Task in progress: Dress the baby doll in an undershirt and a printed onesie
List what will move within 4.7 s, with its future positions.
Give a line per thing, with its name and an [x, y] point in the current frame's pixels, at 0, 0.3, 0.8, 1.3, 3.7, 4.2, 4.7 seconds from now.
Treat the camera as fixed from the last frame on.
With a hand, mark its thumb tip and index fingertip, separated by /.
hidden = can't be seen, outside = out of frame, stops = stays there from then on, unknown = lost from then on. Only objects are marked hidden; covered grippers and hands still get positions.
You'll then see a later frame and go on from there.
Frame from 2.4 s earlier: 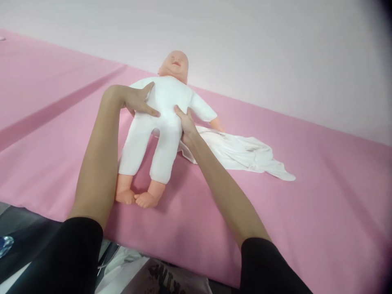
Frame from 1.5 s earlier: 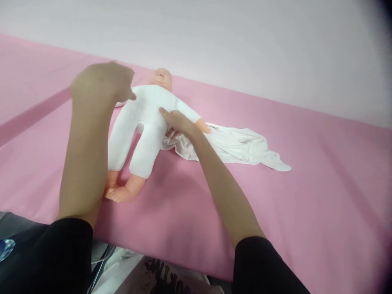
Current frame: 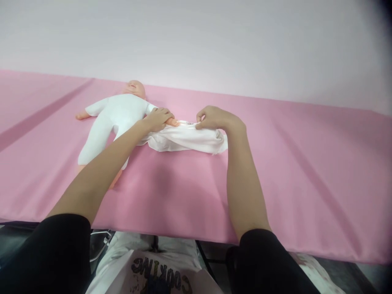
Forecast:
white printed baby garment with legs: [187, 138] [189, 136] [197, 132] [250, 135] hidden outside outside
left hand: [167, 121]/[173, 120] [170, 115]/[176, 110] [161, 118]/[165, 111] [153, 115]/[157, 111] unknown
right hand: [201, 128]/[203, 126] [202, 127]/[207, 124] [213, 107]/[222, 104] [280, 71]/[303, 75] unknown

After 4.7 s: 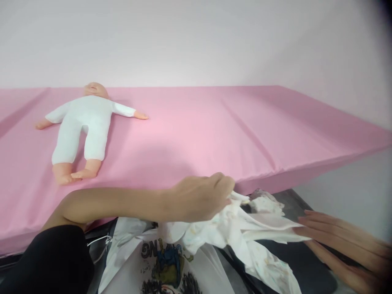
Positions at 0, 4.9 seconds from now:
white printed baby garment with legs: [239, 233] [260, 115]
left hand: [228, 201]/[221, 196] [203, 258]/[213, 259]
right hand: [299, 228]/[288, 229] [241, 139]/[235, 130]

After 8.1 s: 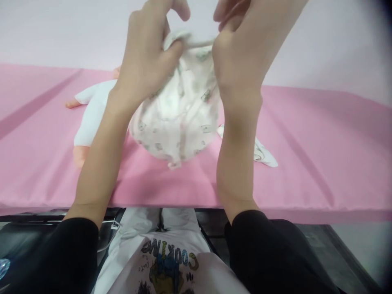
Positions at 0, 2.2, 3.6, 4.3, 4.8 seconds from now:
white baby undershirt with printed sleeves: [178, 106] [184, 99] [207, 97] [183, 146] [180, 137]
left hand: [181, 47]/[193, 23] outside/[213, 3] [141, 49]/[142, 58] [148, 110]/[148, 107] [151, 113]/[149, 109]
right hand: [233, 29]/[229, 18] [227, 23]/[198, 12] [266, 69]/[265, 66] [196, 125]/[195, 127] [196, 115]/[194, 112]

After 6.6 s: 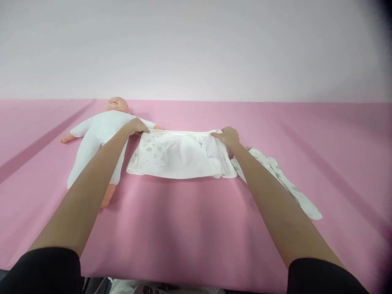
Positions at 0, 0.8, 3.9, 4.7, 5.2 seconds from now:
baby doll: [106, 131] [106, 131] [183, 145] [177, 149] [179, 145]
white baby undershirt with printed sleeves: [181, 154] [184, 152] [152, 162] [146, 159] [143, 158]
left hand: [149, 133]/[149, 131] [142, 128]/[145, 125] unknown
right hand: [212, 134]/[219, 136] [150, 151]/[146, 139] [190, 126]/[183, 132] [195, 124]/[194, 130] [134, 140]/[130, 122]

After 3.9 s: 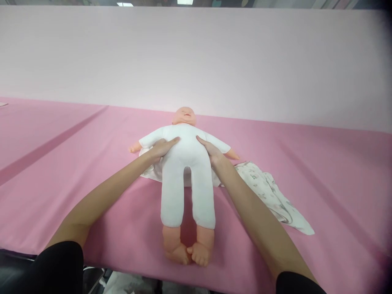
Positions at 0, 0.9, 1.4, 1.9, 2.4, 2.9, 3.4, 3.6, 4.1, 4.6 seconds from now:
baby doll: [186, 154] [181, 157] [183, 154] [185, 155] [185, 156] [183, 156] [184, 159] [184, 157] [180, 159] [182, 160]
white baby undershirt with printed sleeves: [156, 167] [151, 164] [150, 163] [153, 163] [149, 161] [141, 160] [147, 171] stops
right hand: [194, 138]/[187, 142] [199, 136]/[198, 142] [142, 145]/[141, 128] [153, 129]/[153, 115] [151, 136]/[148, 123] [153, 142]/[150, 137] [151, 147]/[150, 142] [151, 149]/[149, 146] [159, 140]/[149, 140] [161, 141]/[159, 140]

